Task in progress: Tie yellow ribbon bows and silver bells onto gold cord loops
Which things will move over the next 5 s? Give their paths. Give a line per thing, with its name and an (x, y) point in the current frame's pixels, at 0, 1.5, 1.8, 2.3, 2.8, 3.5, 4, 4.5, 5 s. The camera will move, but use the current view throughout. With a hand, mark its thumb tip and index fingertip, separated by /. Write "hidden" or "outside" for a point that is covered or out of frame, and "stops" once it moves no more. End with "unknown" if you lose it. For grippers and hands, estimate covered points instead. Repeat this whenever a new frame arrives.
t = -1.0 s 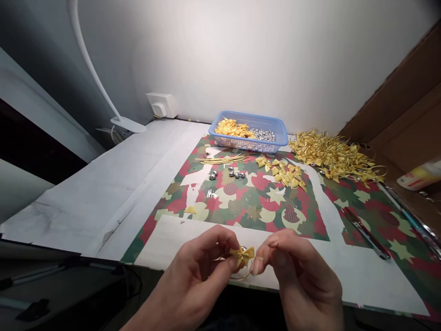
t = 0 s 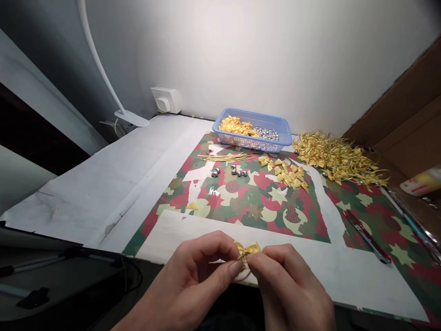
yellow ribbon bow with bell and gold loop: (246, 251) (241, 257) (242, 270) (240, 249) (247, 256) (240, 251) (240, 249) (244, 257) (245, 258)
left hand: (247, 259)/(245, 274) (237, 254)/(237, 271) (244, 265)/(240, 283) (241, 253)/(242, 263) (240, 262)/(238, 280) (241, 260)/(235, 281) (252, 249)/(236, 256) (248, 263)/(244, 266) (240, 263)/(245, 276)
right hand: (261, 268)/(249, 270) (268, 248)/(251, 258) (260, 256)/(247, 269) (261, 273)/(243, 273) (273, 228)/(267, 239) (251, 245)/(249, 251) (256, 253)/(249, 259) (252, 245)/(244, 239) (253, 246)/(245, 238)

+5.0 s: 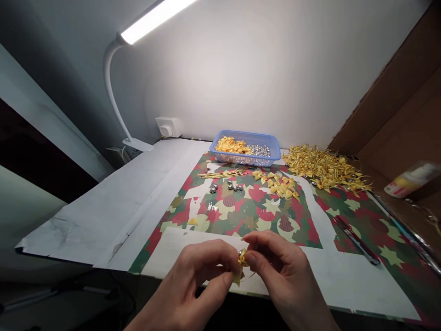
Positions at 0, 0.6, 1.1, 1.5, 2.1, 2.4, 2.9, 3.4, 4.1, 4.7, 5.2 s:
yellow ribbon bow with bell and gold loop: (241, 263) (238, 260) (242, 256) (247, 261) (253, 263) (257, 263) (251, 259) (253, 266) (247, 230) (276, 238) (321, 245)
red and black thread snips: (356, 240) (356, 240) (356, 240) (356, 240) (356, 233) (343, 233) (275, 270) (272, 275) (286, 227) (290, 225) (290, 225)
left hand: (236, 267)/(241, 279) (244, 263)/(231, 265) (243, 258)/(236, 265) (248, 263)/(237, 272) (256, 267)/(251, 268) (260, 266)/(261, 268) (257, 261)/(253, 267) (259, 270)/(257, 271) (255, 232)/(248, 227) (269, 237)/(276, 224) (304, 224)/(303, 217)
right hand: (248, 252)/(241, 246) (251, 251)/(245, 227) (263, 246)/(243, 233) (277, 234)/(261, 217) (347, 230)/(353, 231) (349, 230)/(344, 230) (277, 276)/(274, 285) (275, 279)/(270, 286) (286, 232)/(282, 222) (292, 237)/(285, 242) (355, 250)/(340, 260)

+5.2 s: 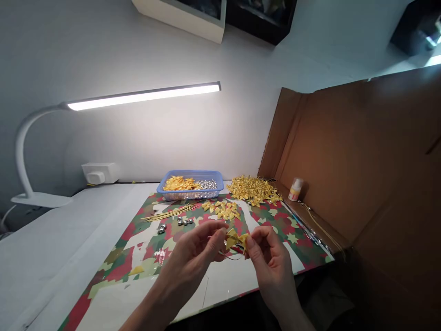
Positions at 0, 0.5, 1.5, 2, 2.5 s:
yellow ribbon bow with bell and gold loop: (236, 240) (244, 253) (245, 255) (240, 253) (239, 267)
left hand: (222, 228)/(228, 228) (244, 243)/(241, 253) (249, 262)/(247, 264) (248, 258)/(248, 256) (228, 274)/(238, 260)
right hand: (251, 236)/(249, 247) (253, 252)/(255, 258) (246, 253)/(249, 260) (254, 238)/(251, 249) (248, 262)/(241, 274)

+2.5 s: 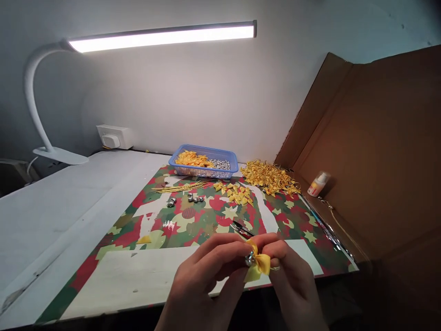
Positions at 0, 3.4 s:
left hand: (241, 267)/(258, 256) (183, 300)/(190, 290)
right hand: (268, 258)/(258, 270) (220, 239)/(219, 253)

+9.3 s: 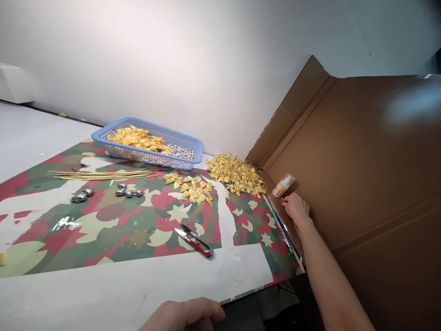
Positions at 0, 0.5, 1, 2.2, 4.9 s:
thin yellow thread: hidden (296, 228) (294, 239) (238, 268) (108, 324)
right hand: (280, 201)/(283, 197) (282, 197)/(283, 193) (281, 197)/(280, 204) (250, 226)/(236, 232) (285, 214)/(286, 207)

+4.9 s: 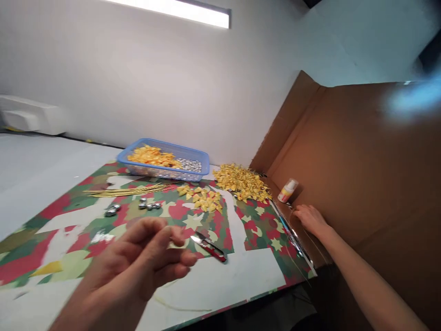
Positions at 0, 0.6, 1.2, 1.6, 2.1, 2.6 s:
thin yellow thread: (165, 302) outside outside (180, 320) (188, 308) outside
left hand: (194, 237)/(175, 239) (186, 276)/(187, 271) outside unknown
right hand: (295, 218)/(295, 210) (183, 278)/(183, 298) (270, 229)/(260, 232) (278, 221)/(275, 230) (264, 241)/(261, 248) outside

